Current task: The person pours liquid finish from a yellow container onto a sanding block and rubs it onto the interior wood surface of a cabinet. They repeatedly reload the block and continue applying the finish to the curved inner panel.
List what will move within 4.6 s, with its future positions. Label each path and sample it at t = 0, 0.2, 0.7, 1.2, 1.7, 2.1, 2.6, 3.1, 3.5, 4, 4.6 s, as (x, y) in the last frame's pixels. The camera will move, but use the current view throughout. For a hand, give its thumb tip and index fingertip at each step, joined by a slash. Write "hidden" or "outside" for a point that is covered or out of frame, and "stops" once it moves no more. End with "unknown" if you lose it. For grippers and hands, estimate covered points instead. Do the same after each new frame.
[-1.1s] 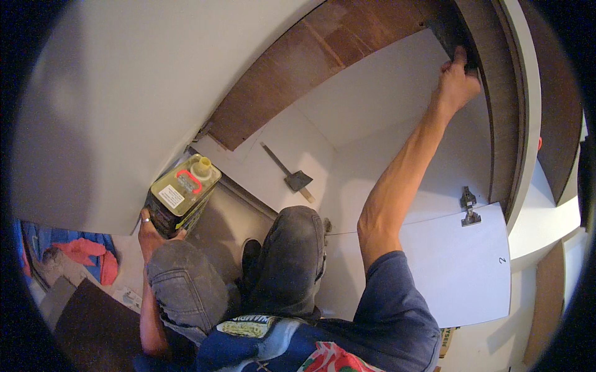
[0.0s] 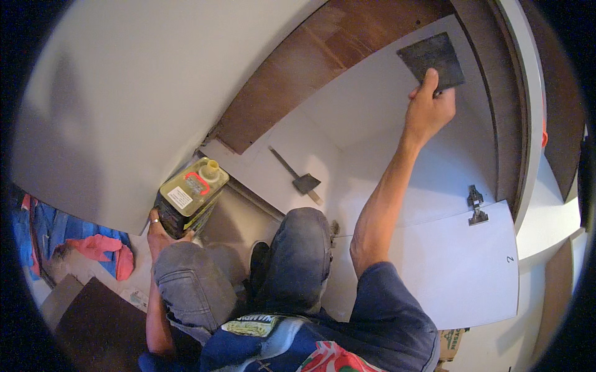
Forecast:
yellow and black metal can: (191, 197) (191, 197) (191, 197) (191, 197) (191, 198) (189, 198) (188, 198) (168, 216) (156, 216) (160, 211) (182, 196)
dark flat square applicator: (431, 62) (363, 42) (347, 33) (368, 88) (334, 95) (307, 95) (356, 91) (311, 116) (289, 126) (280, 136) (277, 142)
left hand: (188, 231)/(161, 211) (187, 231)/(161, 212) (188, 233)/(160, 212) (190, 234)/(157, 207) (188, 231)/(161, 211) (187, 231)/(160, 211) (185, 233)/(159, 210) (171, 249)/(150, 223) (168, 265)/(147, 242) (172, 266)/(153, 246) (186, 231)/(156, 199)
right hand: (425, 65)/(420, 73) (364, 56)/(362, 67) (345, 45)/(350, 52) (363, 101)/(359, 105) (336, 105)/(334, 112) (307, 106)/(313, 108) (357, 102)/(356, 104) (313, 127)/(309, 130) (296, 139)/(290, 141) (291, 150)/(290, 143) (290, 156)/(291, 135)

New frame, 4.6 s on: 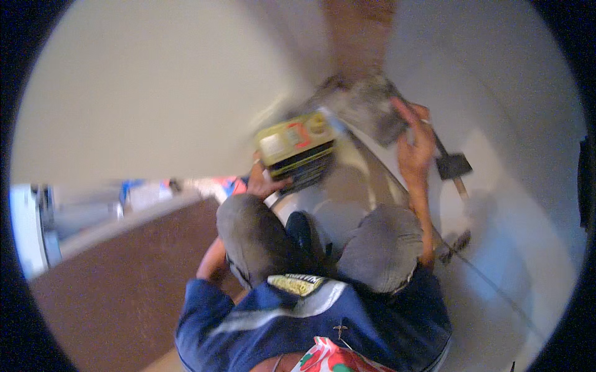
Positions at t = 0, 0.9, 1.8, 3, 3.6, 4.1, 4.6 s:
yellow and black metal can: (297, 152) (305, 156) (285, 176) (278, 178) (279, 177) (286, 164) (300, 149)
dark flat square applicator: (377, 109) (375, 162) (333, 173) (324, 176) (327, 175) (341, 153) (357, 132)
left hand: (290, 184)/(272, 150) (286, 183)/(274, 148) (260, 197)/(255, 159) (254, 200)/(248, 163) (255, 200)/(249, 164) (267, 194)/(256, 158) (288, 180)/(269, 150)
right hand: (401, 130)/(395, 101) (388, 162)/(393, 144) (346, 167)/(349, 159) (335, 168)/(337, 162) (341, 166)/(341, 160) (355, 147)/(355, 139) (370, 128)/(367, 119)

